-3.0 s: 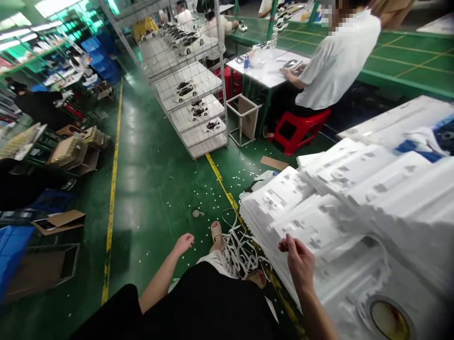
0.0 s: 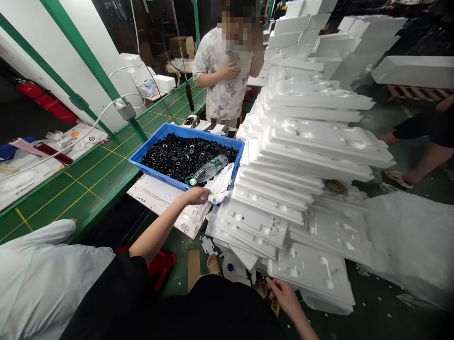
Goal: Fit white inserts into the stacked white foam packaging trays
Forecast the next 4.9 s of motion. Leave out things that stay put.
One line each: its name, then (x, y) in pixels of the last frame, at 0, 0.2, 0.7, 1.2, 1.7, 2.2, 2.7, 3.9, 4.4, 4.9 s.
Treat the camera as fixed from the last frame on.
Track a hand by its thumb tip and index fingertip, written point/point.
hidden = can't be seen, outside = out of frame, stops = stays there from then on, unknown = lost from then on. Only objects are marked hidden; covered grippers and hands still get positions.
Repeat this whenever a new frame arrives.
right hand: (266, 276)/(271, 291) (265, 275)/(270, 289) (262, 277)/(266, 289) (260, 279)/(263, 290) (257, 279)/(260, 289) (242, 253)/(243, 263) (216, 199)/(217, 201) stops

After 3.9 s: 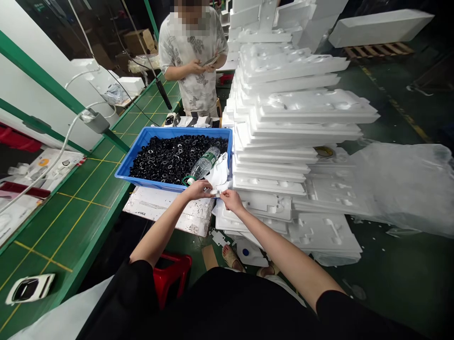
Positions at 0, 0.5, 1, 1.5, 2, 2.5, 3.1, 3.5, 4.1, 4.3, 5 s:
white die-cut insert sheets: (218, 176) (218, 176) (218, 175) (209, 164) (369, 239) outside hidden outside outside outside outside
left hand: (214, 197)/(213, 191) (215, 197)/(212, 191) (210, 192)/(213, 190) (196, 164)/(201, 161) (319, 270)/(354, 253) unknown
right hand: (219, 196)/(221, 198) (219, 195)/(220, 197) (220, 196)/(221, 198) (227, 192)/(225, 189) (356, 220)/(327, 241) outside unknown

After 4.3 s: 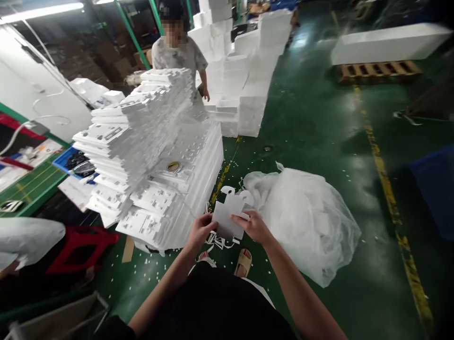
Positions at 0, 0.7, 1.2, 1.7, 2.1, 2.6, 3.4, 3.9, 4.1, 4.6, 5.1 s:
white die-cut insert sheets: (229, 214) (232, 199) (230, 200) (240, 198) (234, 203) (240, 197) (237, 201) (232, 206) (245, 196) (235, 212) (215, 216)
left hand: (220, 221)/(220, 221) (215, 217)/(214, 214) (232, 223)/(230, 218) (236, 221)/(234, 214) (237, 220)/(233, 221) (235, 223)/(233, 223) (239, 223)/(237, 221) (240, 223)/(241, 230) (243, 234)/(238, 246) (226, 217)/(223, 207) (209, 223)/(212, 226)
right hand: (230, 215)/(231, 220) (233, 199)/(234, 203) (231, 202)/(235, 214) (237, 204)/(234, 208) (236, 208)/(235, 217) (241, 199)/(237, 201) (238, 207)/(235, 211) (237, 210)/(233, 211) (244, 199)/(241, 201) (236, 221)/(243, 226) (218, 223)/(214, 225)

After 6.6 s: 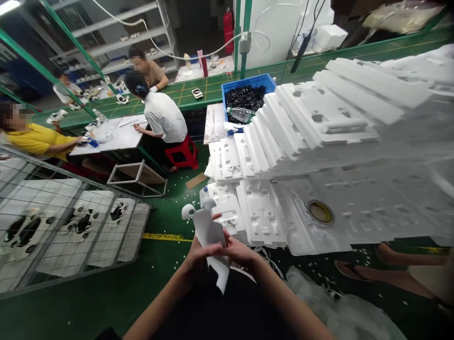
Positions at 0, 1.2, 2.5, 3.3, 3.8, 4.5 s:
white die-cut insert sheets: (211, 241) (200, 210) (183, 198) (193, 180) (196, 176) (199, 173)
left hand: (220, 241)/(220, 213) (185, 216)/(201, 216) (182, 204)/(189, 206) (197, 185)/(201, 187) (198, 178)/(204, 180) (202, 171)/(203, 176)
right hand: (213, 248)/(208, 234) (202, 208)/(223, 208) (186, 203)/(188, 206) (198, 191)/(197, 191) (199, 183)/(197, 185) (204, 177)/(202, 180)

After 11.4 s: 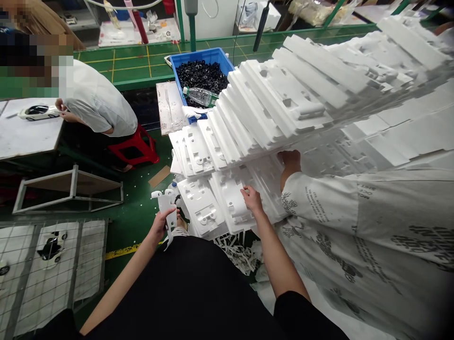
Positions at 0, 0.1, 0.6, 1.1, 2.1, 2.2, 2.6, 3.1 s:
white die-cut insert sheets: (167, 212) (167, 211) (177, 212) (195, 208) (193, 204) (190, 202) (186, 203) (185, 207)
single white die-cut insert: (233, 195) (233, 195) (234, 202) (222, 210) (219, 206) (218, 204) (232, 195) (235, 198)
left hand: (176, 208)/(175, 206) (176, 207)/(175, 206) (183, 208)/(186, 203) (204, 212)/(209, 202) (202, 211)/(203, 200) (200, 211)/(202, 199) (195, 209)/(197, 196) (194, 210)/(196, 198)
right hand: (242, 190)/(242, 191) (242, 190)/(242, 191) (242, 199)/(244, 201) (228, 205)/(229, 204) (229, 218)/(229, 214) (228, 218)/(229, 214) (239, 205)/(242, 204) (241, 206)/(245, 211)

